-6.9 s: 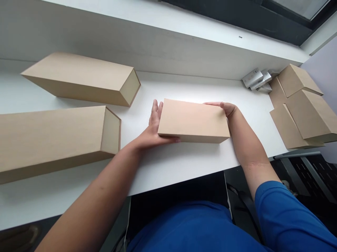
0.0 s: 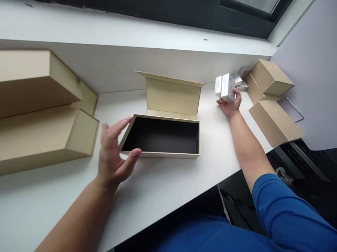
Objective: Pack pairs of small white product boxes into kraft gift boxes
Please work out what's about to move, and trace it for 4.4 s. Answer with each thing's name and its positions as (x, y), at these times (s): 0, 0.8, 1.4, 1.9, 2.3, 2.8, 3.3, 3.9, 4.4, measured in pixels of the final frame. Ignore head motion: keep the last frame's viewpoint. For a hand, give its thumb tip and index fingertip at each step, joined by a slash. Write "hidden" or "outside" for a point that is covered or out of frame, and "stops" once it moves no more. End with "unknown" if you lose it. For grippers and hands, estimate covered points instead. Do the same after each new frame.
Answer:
small white product box: (220, 86) (160, 134) (161, 136) (144, 129) (125, 128) (139, 141) (138, 135) (118, 141) (180, 139)
small white product box: (228, 87) (173, 217) (173, 217) (173, 217) (175, 206) (189, 216) (203, 101) (138, 148) (181, 129)
right hand: (235, 87)/(225, 91) (156, 122)/(161, 116) (157, 133)/(164, 122) outside (175, 218)/(173, 196) (194, 232)/(179, 199) (177, 134)/(203, 94) (106, 173)/(137, 128) (188, 147)/(189, 128)

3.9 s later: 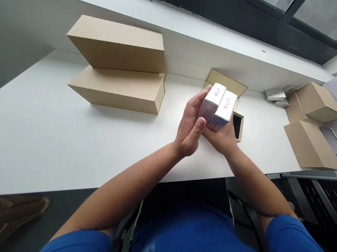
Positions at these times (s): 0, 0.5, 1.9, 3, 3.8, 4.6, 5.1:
kraft gift box with hinged lid: (224, 118) (224, 118) (217, 111) (208, 118) (211, 116) (193, 117) hidden
small white product box: (212, 102) (224, 125) (206, 131) stops
small white product box: (223, 111) (228, 117) (209, 124) stops
small white product box: (274, 94) (274, 94) (274, 94) (274, 94) (248, 93) (233, 101) (233, 105)
small white product box: (282, 104) (282, 104) (282, 104) hidden (251, 98) (253, 94) (253, 94)
left hand: (204, 120)/(215, 91) (212, 125)/(209, 112) (206, 130)/(198, 119) (196, 132)/(196, 121) (199, 131)/(198, 120) (185, 116)/(173, 122) unknown
right hand: (192, 122)/(210, 102) (231, 133)/(234, 119) (264, 98)/(282, 103) (292, 94)/(288, 103) (255, 92)/(251, 96) (227, 107)/(232, 91) (225, 114)/(229, 92)

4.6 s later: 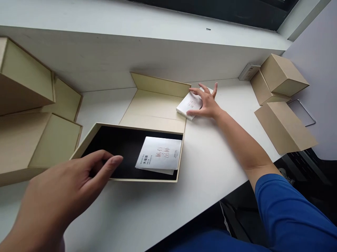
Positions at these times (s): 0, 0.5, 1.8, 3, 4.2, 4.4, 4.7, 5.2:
kraft gift box with hinged lid: (134, 150) hidden (125, 153) (65, 204) stops
small white product box: (189, 105) (191, 110) (208, 85) (114, 176) (106, 150) (107, 155) (124, 151) (81, 145)
small white product box: (205, 93) (206, 93) (204, 93) (99, 152) (182, 107) (182, 103) (175, 112) (113, 118)
right hand: (186, 113)/(187, 90) (187, 122)/(184, 92) (205, 98)/(208, 80) (122, 165)/(104, 129) (179, 113)/(177, 102) (176, 109)/(180, 101) (172, 113)/(175, 112) (138, 142)/(136, 122)

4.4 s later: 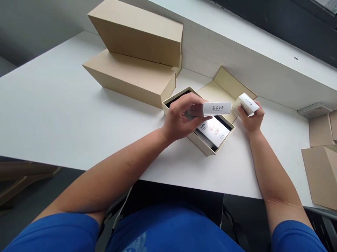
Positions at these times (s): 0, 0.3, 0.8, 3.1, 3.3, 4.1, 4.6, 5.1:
small white product box: (213, 109) (215, 113) (203, 96) hidden (190, 86) (209, 103) (213, 101) (215, 97)
small white product box: (246, 105) (248, 107) (241, 90) (217, 107) (217, 103) (222, 116) (225, 114) (229, 111)
left hand: (210, 116)/(207, 108) (208, 116)/(213, 117) (203, 115)/(197, 114) unknown
right hand: (238, 108)/(242, 104) (248, 107)/(242, 108) (236, 111)/(243, 99) (220, 131)/(200, 115) (211, 124)/(197, 104) (209, 118)/(221, 94) (213, 114)/(228, 94) (215, 111)/(226, 92)

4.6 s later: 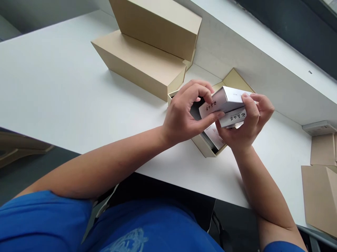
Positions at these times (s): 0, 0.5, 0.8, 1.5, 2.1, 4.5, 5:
small white product box: (224, 101) (226, 97) (225, 98) (217, 119) (244, 149) (246, 154) (236, 150)
small white product box: (233, 117) (237, 114) (237, 115) (238, 122) (255, 141) (251, 141) (250, 142)
left hand: (222, 114)/(210, 104) (220, 112)/(216, 91) (219, 108)/(215, 92) (212, 152)/(225, 99) (227, 152)/(217, 132) unknown
right hand: (220, 115)/(241, 95) (223, 112)/(238, 94) (223, 111)/(237, 94) (221, 131)/(229, 99) (255, 172)/(229, 139) (265, 171)/(227, 142) (262, 173)/(224, 142)

